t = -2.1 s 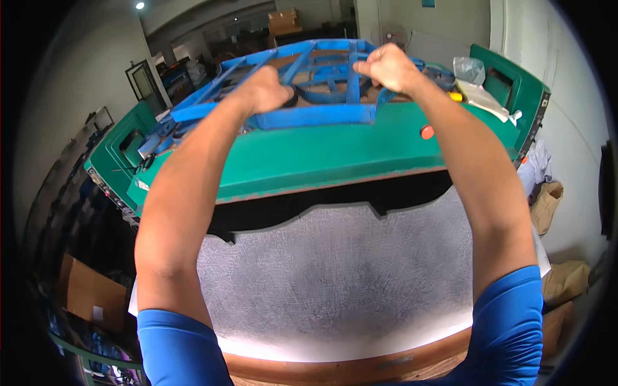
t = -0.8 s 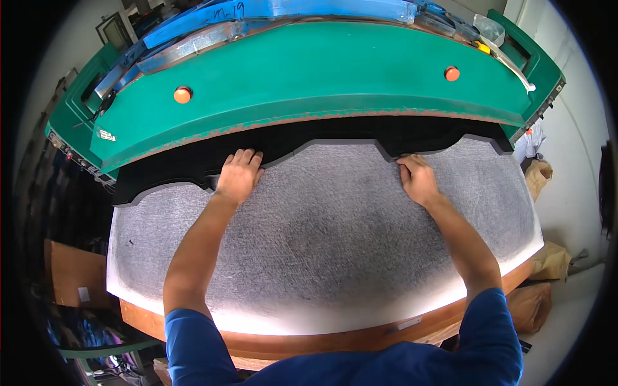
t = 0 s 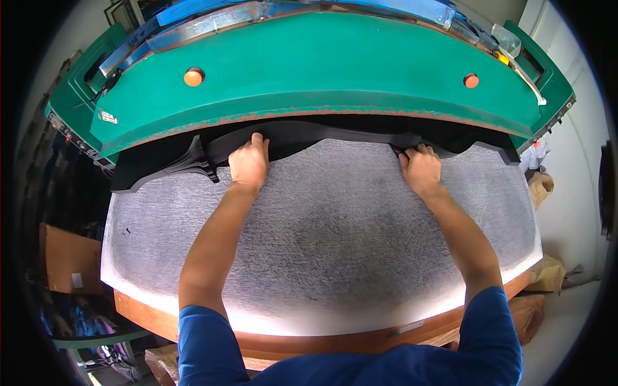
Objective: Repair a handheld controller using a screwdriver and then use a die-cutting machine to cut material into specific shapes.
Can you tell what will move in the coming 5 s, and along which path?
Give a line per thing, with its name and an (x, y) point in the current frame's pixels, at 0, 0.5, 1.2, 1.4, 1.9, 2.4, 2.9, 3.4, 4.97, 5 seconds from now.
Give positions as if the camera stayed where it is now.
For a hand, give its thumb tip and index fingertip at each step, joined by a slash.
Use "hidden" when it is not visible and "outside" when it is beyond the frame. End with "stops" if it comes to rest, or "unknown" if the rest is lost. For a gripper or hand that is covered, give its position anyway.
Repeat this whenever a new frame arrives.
stack of long black sheets: (323, 132) (325, 132) (323, 132) (327, 132) (328, 131) (304, 133) (297, 124) (341, 130) (369, 198) (376, 203)
left hand: (266, 142)/(257, 145) (271, 147)/(261, 150) (268, 156)/(263, 151) (260, 167)/(263, 160) (261, 160)/(263, 153) (229, 163)/(226, 161) (235, 140)/(230, 142) (228, 145)/(216, 144) (202, 243)/(201, 231) (202, 247)/(200, 236)
right hand: (403, 158)/(409, 152) (400, 157)/(409, 148) (411, 158)/(412, 149) (419, 161)/(415, 152) (424, 157)/(417, 149) (429, 152)/(424, 139) (437, 133)/(437, 125) (413, 146)/(426, 134) (441, 219)/(446, 213) (443, 224)/(448, 218)

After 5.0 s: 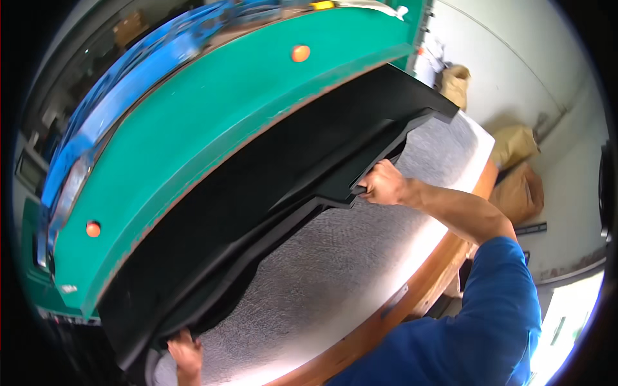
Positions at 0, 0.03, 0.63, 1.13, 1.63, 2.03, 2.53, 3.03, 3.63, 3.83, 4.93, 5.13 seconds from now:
stack of long black sheets: (280, 227) (287, 227) (315, 286) (283, 327) (257, 344) (235, 352) (210, 381) outside (130, 132) stops
loose black sheet piece: (256, 193) (264, 190) (280, 238) (227, 286) (205, 292) (190, 305) (164, 364) (145, 353) (130, 360) (130, 360) hidden hidden
left hand: (195, 338)/(187, 330) (197, 341)/(190, 334) (230, 375)/(221, 363) (237, 376)/(234, 374) (206, 385)/outside outside outside outside (147, 382)/(146, 381) (143, 371)/(143, 370) (92, 249)/(92, 245) (88, 209)/(90, 206)
right hand: (366, 191)/(367, 184) (370, 195)/(371, 187) (407, 237)/(404, 231) (419, 231)/(409, 223) (412, 239)/(404, 230) (391, 275)/(383, 263) (226, 354)/(217, 355) (177, 358)/(177, 360) (181, 359)/(182, 360) (186, 364)/(186, 367) (114, 282)/(117, 280) (107, 255)/(111, 253)

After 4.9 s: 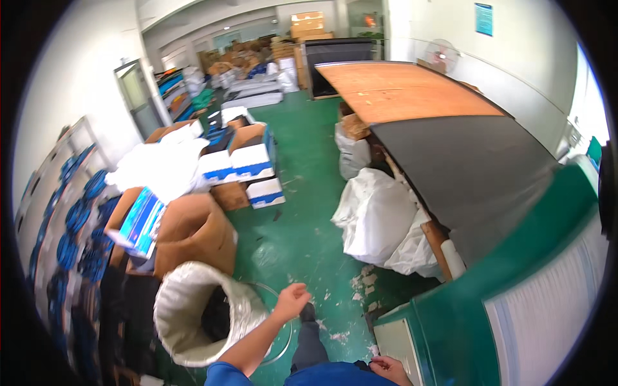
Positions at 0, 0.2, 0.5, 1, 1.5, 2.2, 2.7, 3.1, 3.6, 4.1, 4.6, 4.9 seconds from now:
left hand: (309, 294)/(305, 285) (319, 222)/(316, 215) (366, 145)/(363, 138) (389, 142)/(388, 144) (383, 143)/(394, 145) (395, 140)/(397, 139) (397, 139)/(398, 138) (399, 141)/(402, 138) (398, 138)/(399, 138) (403, 142)/(404, 141) (403, 143)/(409, 139) (400, 142)/(409, 138)
right hand: (371, 364)/(372, 359) (365, 319)/(367, 316) (363, 245)/(366, 243) (383, 145)/(383, 142) (396, 127)/(402, 126) (393, 135)/(394, 134) (391, 142)/(396, 143) (392, 145)/(394, 145) (386, 143)/(388, 144) (388, 141)/(395, 141) (399, 139)/(399, 143) (394, 141)/(396, 142)

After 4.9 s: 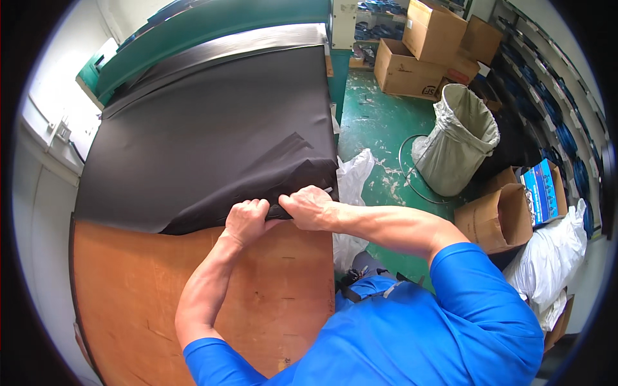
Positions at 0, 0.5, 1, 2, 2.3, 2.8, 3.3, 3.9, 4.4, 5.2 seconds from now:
stack of long black sheets: (217, 140) (216, 150) (218, 156) outside outside outside outside outside outside outside
loose black sheet piece: hidden hidden hidden hidden hidden (296, 2) (296, 2) (296, 2) (296, 2) outside
left hand: (278, 222)/(261, 214) (272, 244)/(250, 237) (273, 244)/(261, 233) (384, 138)/(377, 135) (398, 87)/(395, 84) (386, 39)/(384, 37) (331, 6)/(329, 4) (310, 6)/(302, 6) (304, 4)/(298, 3) (315, 9)/(314, 8)
right hand: (294, 215)/(293, 206) (288, 235)/(286, 227) (310, 259)/(307, 253) (420, 148)/(413, 146) (422, 112)/(417, 110) (405, 71)/(403, 70) (353, 23)/(349, 22) (305, 4)/(303, 5) (296, 6)/(294, 8) (298, 8)/(297, 9)

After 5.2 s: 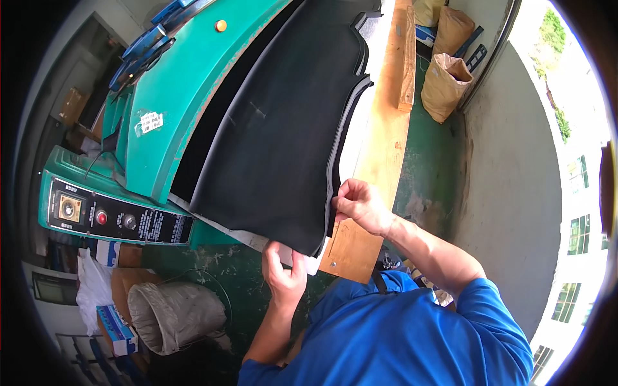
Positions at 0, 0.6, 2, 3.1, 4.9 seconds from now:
stack of long black sheets: (338, 145) (326, 168) (340, 148) (324, 103) (350, 96)
loose black sheet piece: (290, 111) (277, 118) (284, 115) (302, 64) (295, 100)
left hand: (297, 247)/(286, 241) (311, 240)/(299, 231) (227, 218)/(228, 216) (334, 93)/(325, 93) (357, 76)/(334, 79)
right hand: (333, 200)/(336, 199) (318, 199)/(317, 205) (317, 240)/(313, 242) (399, 108)/(391, 106) (377, 22)/(369, 13)

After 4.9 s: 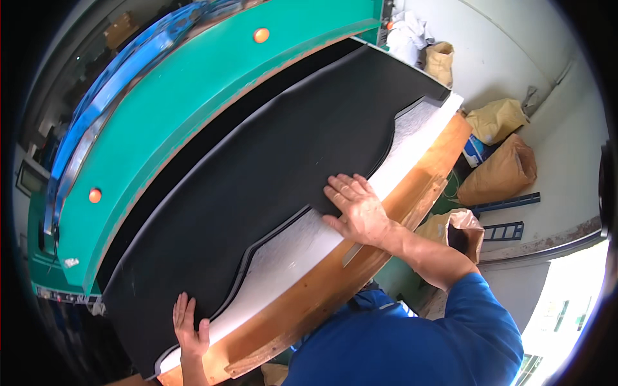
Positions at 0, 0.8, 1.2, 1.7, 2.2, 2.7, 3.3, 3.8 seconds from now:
blue metal cutting die: (106, 82) (106, 82) (106, 82) (106, 82) (116, 81) (123, 77) stops
loose black sheet piece: (261, 179) (261, 179) (261, 179) (261, 179) (261, 179) (261, 179) (217, 204) (197, 195)
left hand: (206, 317)/(191, 299) (185, 290)/(169, 290) (187, 291)/(170, 290) (205, 282)/(183, 287) (92, 208)/(77, 201) (97, 58)/(92, 60) (212, 241)/(194, 231) (217, 222)/(176, 201)
right hand: (331, 217)/(332, 187) (353, 122)/(352, 104) (360, 105)/(359, 88) (346, 66)/(341, 52) (153, 31)/(162, 21) (153, 20)/(167, 17) (249, 129)/(246, 123) (242, 124)/(258, 109)

